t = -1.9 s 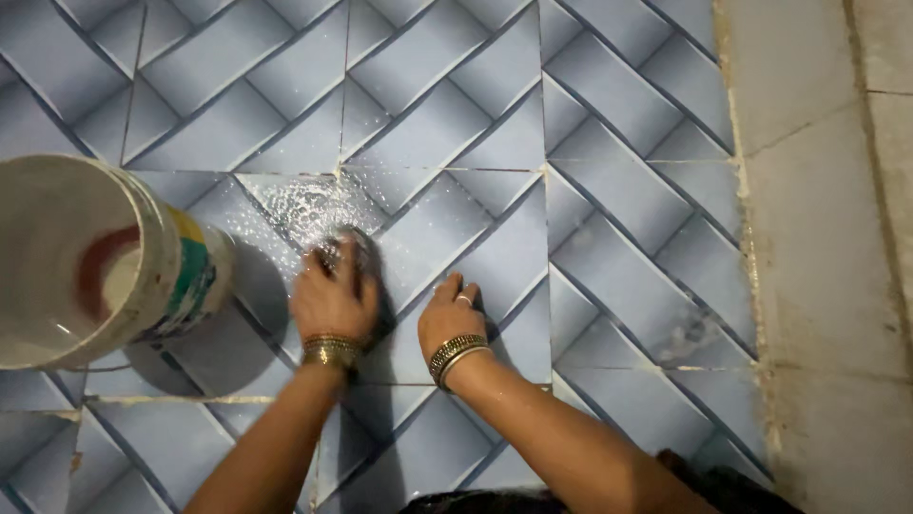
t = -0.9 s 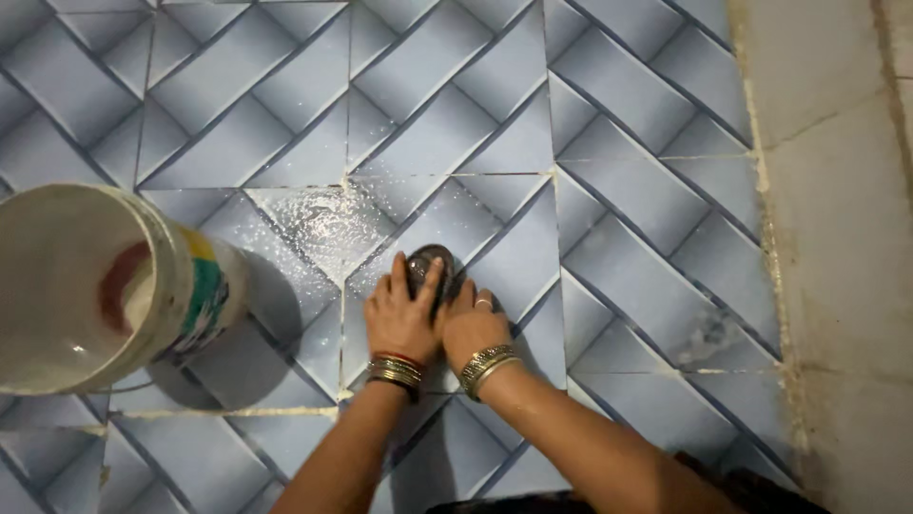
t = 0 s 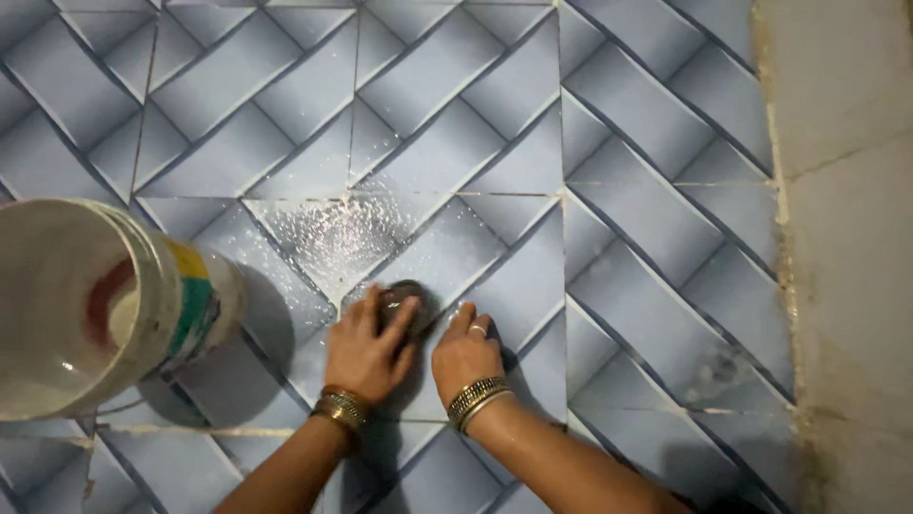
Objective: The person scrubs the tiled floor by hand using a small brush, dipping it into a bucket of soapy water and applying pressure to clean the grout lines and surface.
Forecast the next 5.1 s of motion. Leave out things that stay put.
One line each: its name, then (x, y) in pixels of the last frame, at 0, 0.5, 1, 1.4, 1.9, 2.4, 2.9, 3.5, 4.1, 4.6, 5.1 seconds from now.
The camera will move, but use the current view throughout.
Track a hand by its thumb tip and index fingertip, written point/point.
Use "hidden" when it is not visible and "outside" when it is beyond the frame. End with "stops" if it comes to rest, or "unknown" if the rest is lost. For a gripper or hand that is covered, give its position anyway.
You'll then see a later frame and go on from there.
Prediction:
small dark oval scrub brush: (404, 311) (447, 282) (457, 261) (470, 287) (493, 265) (498, 257) (470, 228) (509, 227) (501, 298) (513, 285) (506, 293)
left hand: (407, 338)/(413, 290) (456, 301)/(450, 256) (471, 282)/(466, 238) (481, 303)/(476, 255) (496, 287)/(505, 238) (506, 280)/(501, 235) (486, 253)/(477, 211) (519, 259)/(526, 217) (512, 337)/(521, 291) (518, 313)/(530, 273) (514, 331)/(525, 290)
right hand: (452, 345)/(462, 315) (483, 377)/(473, 344) (491, 379)/(474, 352) (504, 380)/(491, 335) (530, 334)/(523, 261) (527, 277)/(534, 230) (533, 283)/(519, 231) (538, 230)/(525, 201) (523, 305)/(519, 275) (542, 288)/(541, 266) (532, 309)/(525, 279)

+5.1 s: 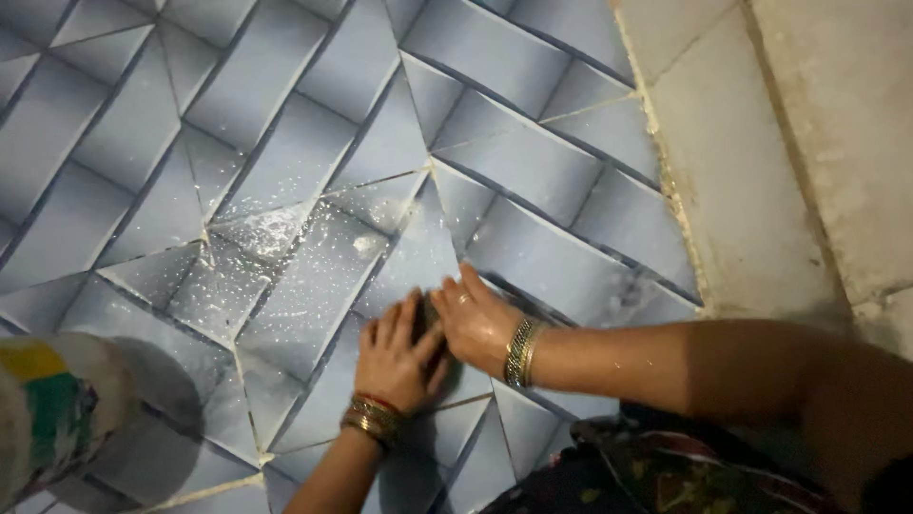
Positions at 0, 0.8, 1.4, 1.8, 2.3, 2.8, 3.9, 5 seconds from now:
small dark oval scrub brush: (427, 321) (376, 243) (410, 316) (321, 271) (427, 217) (464, 278) (461, 301) (508, 333)
left hand: (446, 358)/(445, 313) (409, 271)/(395, 242) (428, 346)/(422, 314) (353, 294)/(334, 264) (442, 252)/(443, 223) (475, 306)/(481, 274) (473, 338)/(475, 294) (513, 366)/(505, 309)
right hand: (457, 332)/(443, 302) (402, 267)/(389, 236) (430, 341)/(423, 299) (348, 281)/(352, 275) (451, 230)/(450, 208) (490, 297)/(480, 251) (491, 321)/(478, 282) (527, 366)/(521, 319)

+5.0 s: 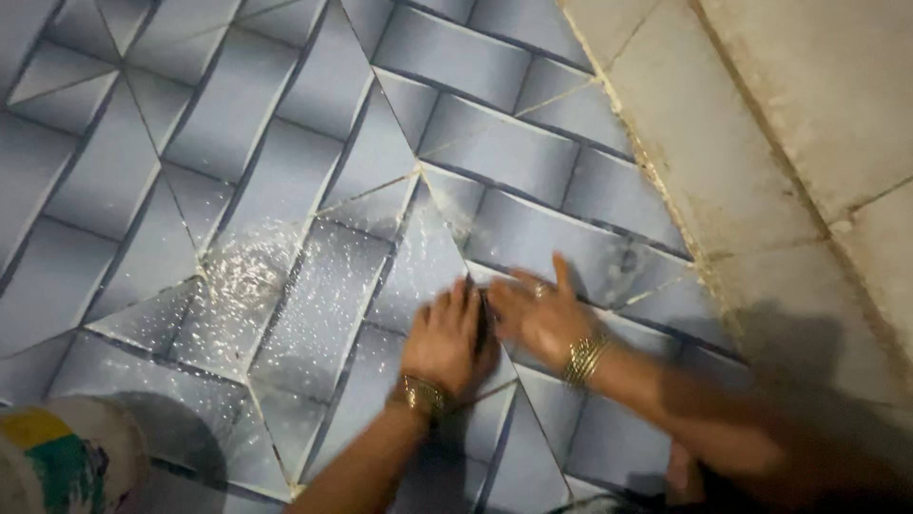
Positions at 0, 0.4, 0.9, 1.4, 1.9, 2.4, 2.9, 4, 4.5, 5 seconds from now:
small dark oval scrub brush: (476, 313) (434, 354) (414, 340) (375, 274) (433, 245) (409, 390) (375, 228) (391, 359) (366, 306) (341, 251)
left hand: (487, 344)/(469, 290) (452, 388)/(444, 327) (434, 372)/(419, 316) (393, 299)/(376, 252) (448, 270)/(434, 224) (425, 421)/(410, 369) (395, 255)/(374, 206) (401, 387)/(388, 339) (383, 333)/(364, 286) (362, 281)/(337, 236)
right hand: (499, 341)/(486, 297) (474, 364)/(457, 323) (453, 359)/(434, 315) (411, 283)/(392, 250) (466, 256)/(454, 222) (442, 405)/(428, 371) (405, 241)/(391, 204) (425, 373)/(417, 339) (398, 319)/(388, 281) (365, 270)/(362, 233)

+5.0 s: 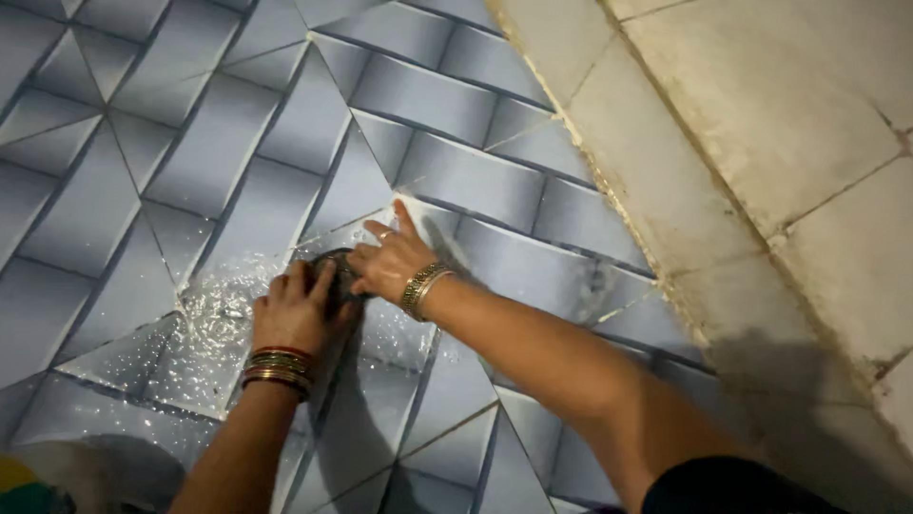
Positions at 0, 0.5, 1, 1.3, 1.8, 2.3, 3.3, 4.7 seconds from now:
small dark oval scrub brush: (334, 280) (380, 334) (388, 369) (340, 297) (337, 294) (373, 337) (402, 394) (386, 354)
left hand: (354, 307)/(330, 265) (392, 356)/(377, 312) (389, 400)/(393, 343) (355, 323)/(350, 276) (357, 315)/(343, 276) (393, 366)/(380, 319) (403, 428)/(406, 368) (391, 377)/(381, 327)
right hand: (357, 297)/(354, 263) (410, 344)/(402, 312) (409, 384)/(404, 351) (368, 310)/(363, 279) (363, 310)/(357, 277) (400, 353)/(392, 319) (424, 410)/(415, 371) (423, 322)/(415, 294)

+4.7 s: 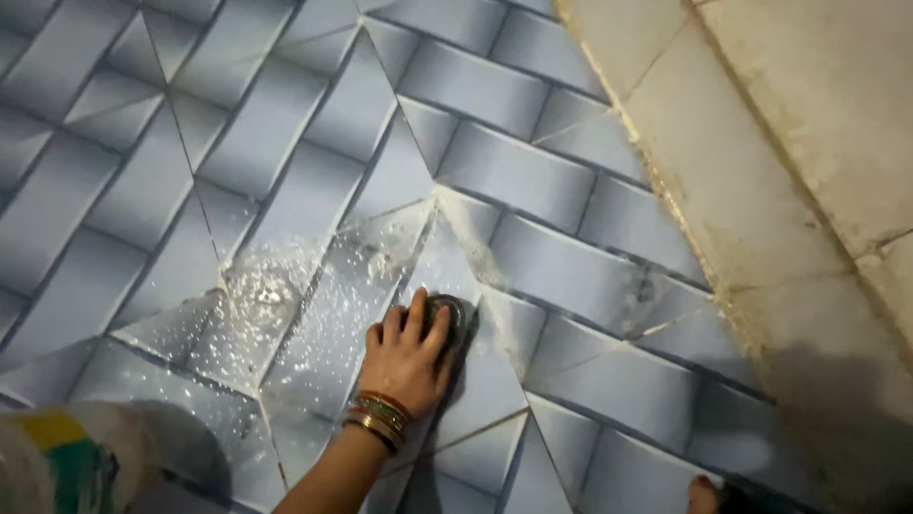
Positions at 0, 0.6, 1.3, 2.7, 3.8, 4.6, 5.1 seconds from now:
small dark oval scrub brush: (444, 326) (405, 314) (409, 349) (393, 359) (385, 398) (351, 393) (308, 410)
left hand: (448, 348)/(440, 298) (408, 347)/(416, 298) (411, 382)/(421, 335) (419, 393)/(415, 351) (396, 432)/(394, 390) (380, 425)/(363, 380) (336, 428)/(315, 390)
right hand: (483, 297)/(476, 268) (426, 334)/(411, 291) (430, 373)/(416, 335) (421, 361)/(391, 350) (396, 400)/(388, 395) (367, 385)/(345, 380) (317, 402)/(298, 402)

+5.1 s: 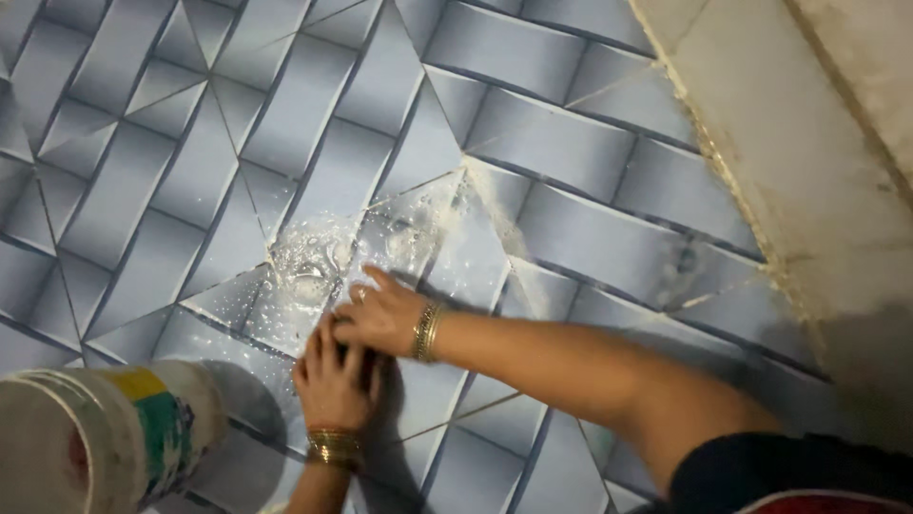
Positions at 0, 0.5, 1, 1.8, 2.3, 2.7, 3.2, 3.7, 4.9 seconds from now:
small dark oval scrub brush: (349, 340) (350, 356) (339, 379) (347, 232) (495, 223) (462, 183) (432, 225) (395, 367) (364, 282)
left hand: (375, 357)/(356, 323) (379, 365)/(351, 336) (353, 375)/(313, 345) (357, 344)/(319, 322) (486, 322)/(435, 267) (516, 344)/(449, 262) (492, 354)/(465, 286) (361, 355)/(303, 328) (370, 276)/(360, 223)
right hand: (357, 334)/(341, 333) (369, 344)/(348, 341) (377, 399)/(322, 345) (349, 266)/(337, 226) (517, 253)/(491, 220) (484, 222)/(461, 187) (440, 260)/(425, 220) (404, 353)/(376, 345) (362, 308)/(365, 272)

